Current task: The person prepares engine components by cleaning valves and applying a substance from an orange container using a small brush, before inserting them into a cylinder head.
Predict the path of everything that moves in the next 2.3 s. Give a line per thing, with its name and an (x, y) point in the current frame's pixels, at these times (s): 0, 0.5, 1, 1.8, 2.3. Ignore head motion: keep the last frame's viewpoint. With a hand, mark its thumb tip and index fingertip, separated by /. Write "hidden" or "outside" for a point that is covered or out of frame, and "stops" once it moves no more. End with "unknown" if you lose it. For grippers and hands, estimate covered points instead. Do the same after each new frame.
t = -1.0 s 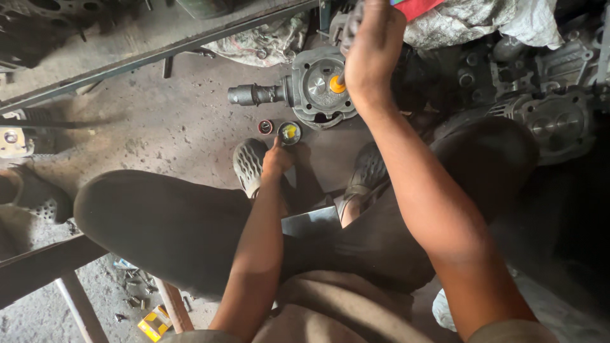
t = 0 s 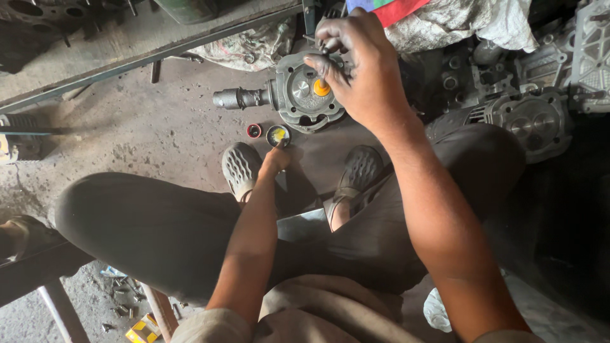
valve lapping stick with orange suction cup: (323, 78) (324, 76) (323, 73) (314, 70) (334, 57)
left hand: (292, 151)/(283, 134) (295, 148)/(284, 135) (288, 137)/(303, 118) (303, 112)/(304, 82) (296, 114)/(306, 82)
right hand: (306, 59)/(322, 40) (312, 58)/(322, 41) (326, 58)/(327, 26) (314, 52)/(320, 42) (361, 15)/(357, 11)

